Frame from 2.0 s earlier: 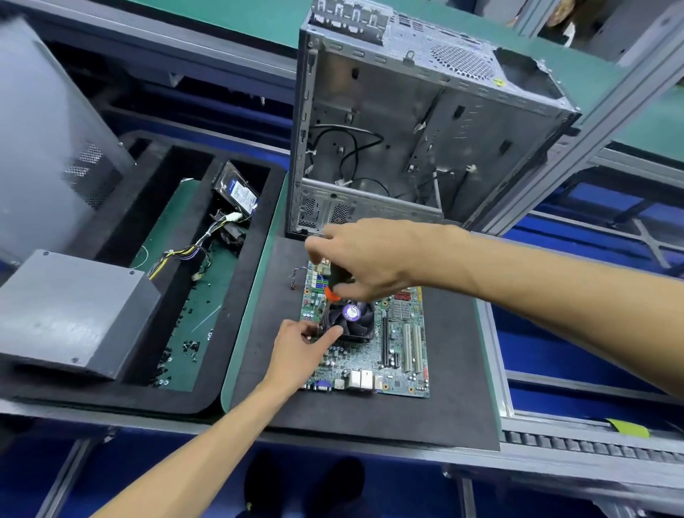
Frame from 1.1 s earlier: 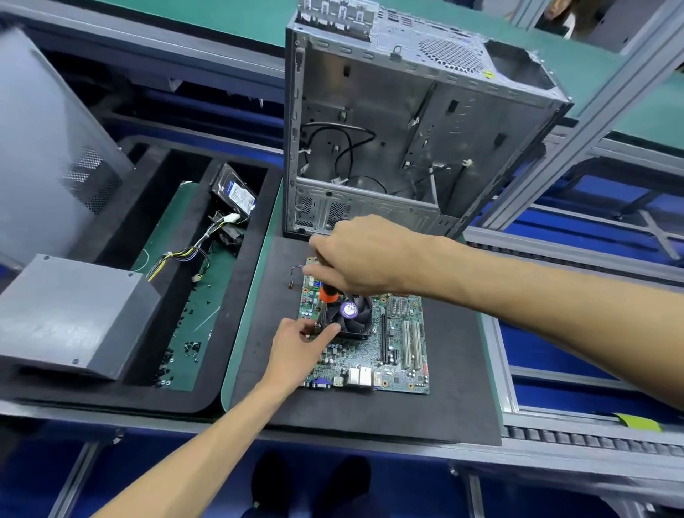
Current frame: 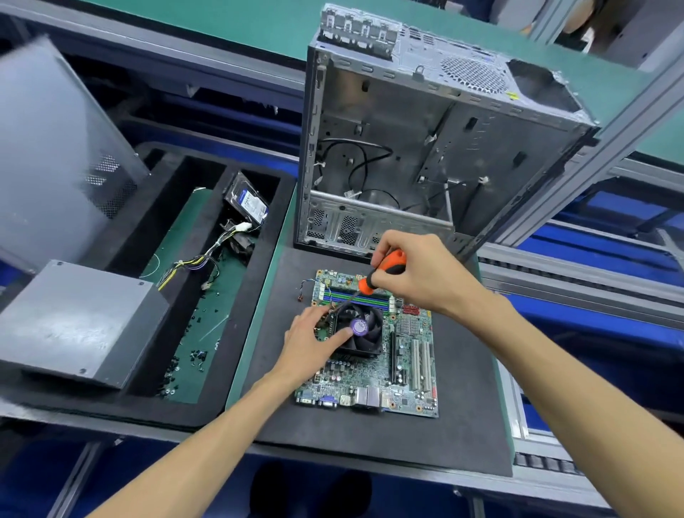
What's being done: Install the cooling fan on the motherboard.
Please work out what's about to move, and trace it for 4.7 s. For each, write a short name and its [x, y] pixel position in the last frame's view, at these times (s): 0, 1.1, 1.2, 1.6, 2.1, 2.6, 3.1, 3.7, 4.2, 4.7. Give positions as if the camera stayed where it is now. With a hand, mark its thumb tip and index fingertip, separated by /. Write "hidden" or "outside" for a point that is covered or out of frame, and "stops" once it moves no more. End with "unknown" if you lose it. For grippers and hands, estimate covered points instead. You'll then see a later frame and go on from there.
orange and black screwdriver: [374, 279] [374, 276] [376, 276] [363, 277] [346, 276] [336, 273] [336, 275] [342, 270] [335, 268] [349, 276]
right hand: [377, 277]/[377, 269] [380, 270]/[384, 264] [381, 269]/[385, 263] [379, 279]/[363, 272] [337, 265]/[340, 247] [334, 271]/[319, 242] [320, 250]/[320, 234] [338, 230]/[344, 210] [329, 265]/[311, 241] [333, 231]/[349, 224]

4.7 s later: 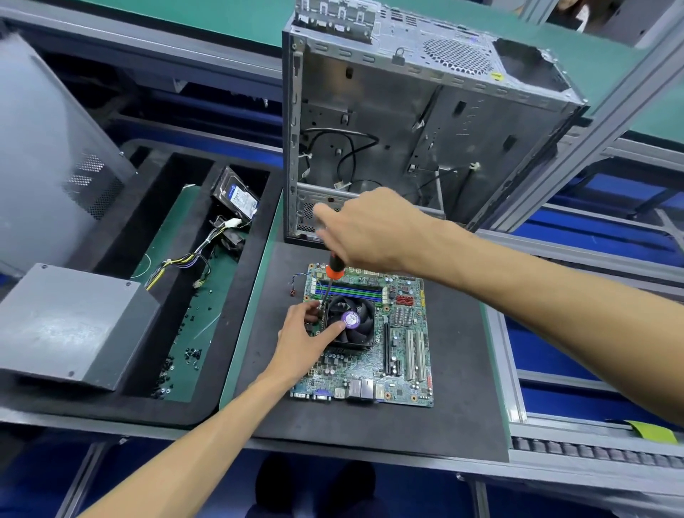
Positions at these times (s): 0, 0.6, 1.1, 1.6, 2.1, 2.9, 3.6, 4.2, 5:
orange and black screwdriver: [336, 268] [327, 269] [332, 271] [345, 262] [342, 263] [334, 273] [368, 257] [374, 285] [375, 287]
left hand: [342, 318]/[318, 299] [341, 318]/[318, 298] [342, 318]/[317, 299] [342, 320]/[317, 299] [341, 321]/[316, 301] [341, 322]/[308, 298] [290, 296]/[289, 278] [295, 310]/[302, 307] [304, 307]/[300, 308]
right hand: [317, 223]/[334, 216] [329, 256]/[306, 229] [313, 233]/[325, 218] [335, 214]/[346, 205] [336, 214]/[349, 220] [324, 229]/[355, 237] [362, 259]/[375, 279] [357, 302]/[378, 311] [357, 302]/[376, 312]

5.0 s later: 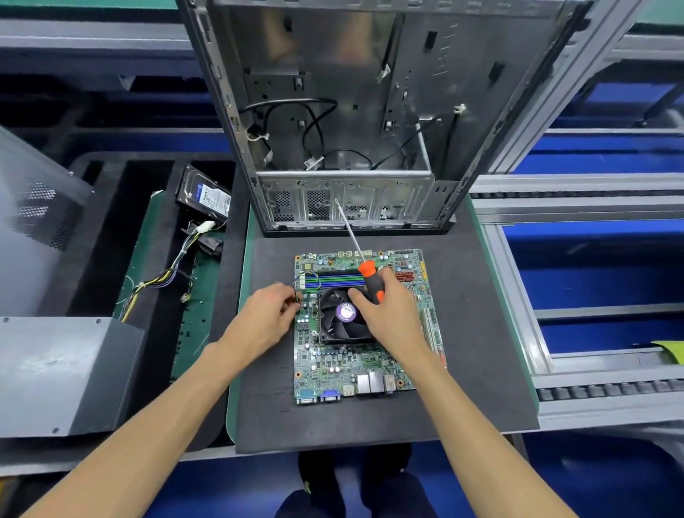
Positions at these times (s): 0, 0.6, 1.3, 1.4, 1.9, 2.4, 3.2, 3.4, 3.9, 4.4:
orange and black screwdriver: [369, 270] [369, 271] [458, 283] [478, 299] [472, 311] [466, 309] stops
green motherboard with cooling fan: [363, 326] [363, 326] [363, 326] [363, 326] [363, 326] [367, 323] [297, 320] [207, 325] [114, 245] [145, 232]
left hand: [297, 304]/[294, 307] [296, 303]/[291, 305] [338, 261]/[349, 252] [355, 269]/[365, 261] [358, 284]/[368, 276] [321, 280]/[280, 303] [254, 270]/[201, 314] [142, 257]/[131, 293] [37, 184]/[60, 216] [94, 200]/[103, 223]
right hand: [352, 290]/[374, 297] [350, 290]/[372, 297] [456, 292]/[455, 299] [475, 309]/[478, 315] [460, 317]/[482, 317] [404, 295]/[442, 292] [344, 275]/[385, 299] [273, 274]/[320, 296] [178, 202]/[210, 230] [199, 202]/[233, 208]

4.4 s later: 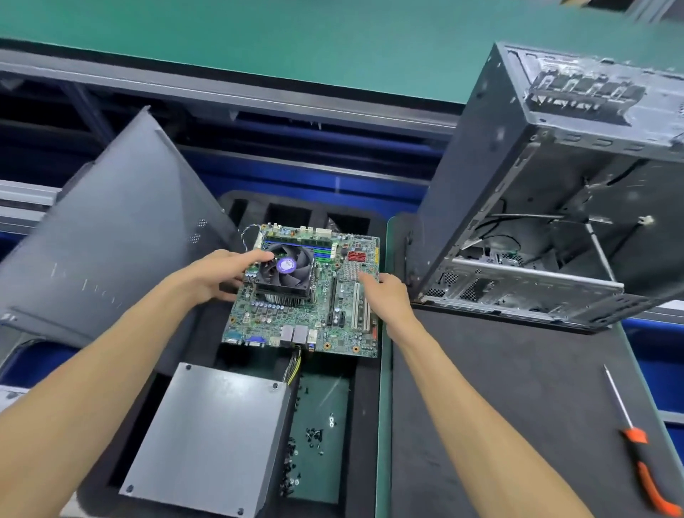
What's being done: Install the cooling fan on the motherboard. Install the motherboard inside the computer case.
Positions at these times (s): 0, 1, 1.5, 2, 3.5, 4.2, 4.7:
green motherboard with cooling fan: [308, 290] [302, 285] [303, 287] [302, 286] [298, 277] stops
open metal computer case: [556, 198] [556, 198] [556, 198] [556, 198] [583, 214] [581, 330] [581, 341]
left hand: [275, 256]/[259, 270] [268, 254]/[252, 266] [267, 257]/[256, 270] [281, 244]/[257, 239] [452, 211]/[458, 226] [453, 269]/[443, 275] [465, 294]/[453, 293]
right hand: [362, 268]/[378, 273] [348, 264]/[367, 268] [353, 266]/[370, 268] [413, 293]/[409, 315] outside outside outside

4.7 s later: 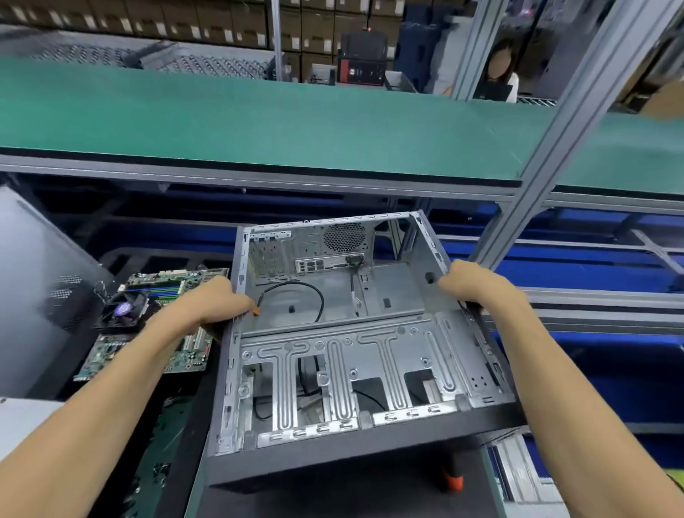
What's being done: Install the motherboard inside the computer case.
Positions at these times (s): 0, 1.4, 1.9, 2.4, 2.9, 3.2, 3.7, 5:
open metal computer case: [353, 336] [354, 356] [361, 355] [365, 356] [363, 350] [365, 344] [367, 334] [350, 325]
left hand: [251, 307]/[240, 307] [297, 261]/[275, 234] [317, 261]/[306, 234] [291, 255]/[311, 235] [280, 245]/[302, 231] [279, 242]/[297, 231] [260, 270]/[268, 261] [263, 336]/[247, 322]
right hand: [445, 280]/[450, 287] [445, 282]/[453, 299] [436, 352]/[519, 359] [434, 364]/[514, 375] [447, 348]/[518, 347] [455, 340]/[525, 335] [463, 288]/[484, 258] [404, 252]/[405, 218]

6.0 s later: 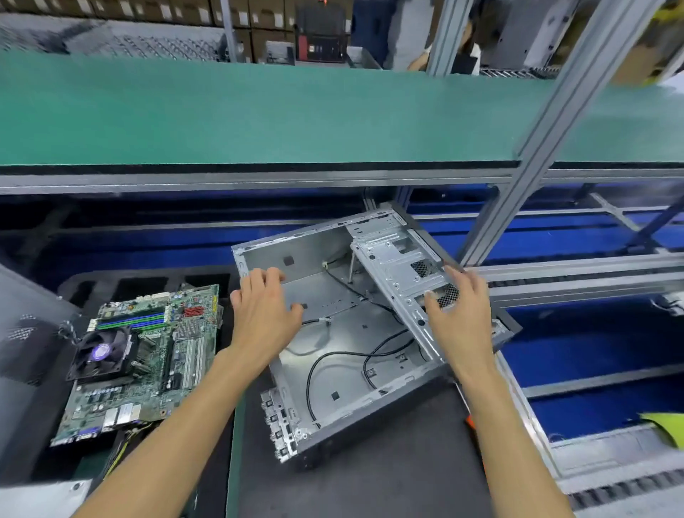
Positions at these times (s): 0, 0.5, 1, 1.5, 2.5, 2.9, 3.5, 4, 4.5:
open metal computer case: [363, 326] [356, 325] [365, 334] [357, 331] [359, 318] [348, 323] [350, 328] [353, 338] [342, 339]
left hand: [293, 301]/[280, 277] [291, 285]/[290, 261] [278, 259]/[270, 236] [262, 248]/[265, 242] [233, 298]/[232, 289] [226, 328]/[220, 321] [246, 357]/[231, 356] [251, 372]/[230, 364] [366, 326]/[358, 307]
right hand: [429, 295]/[449, 267] [391, 366]/[469, 356] unknown

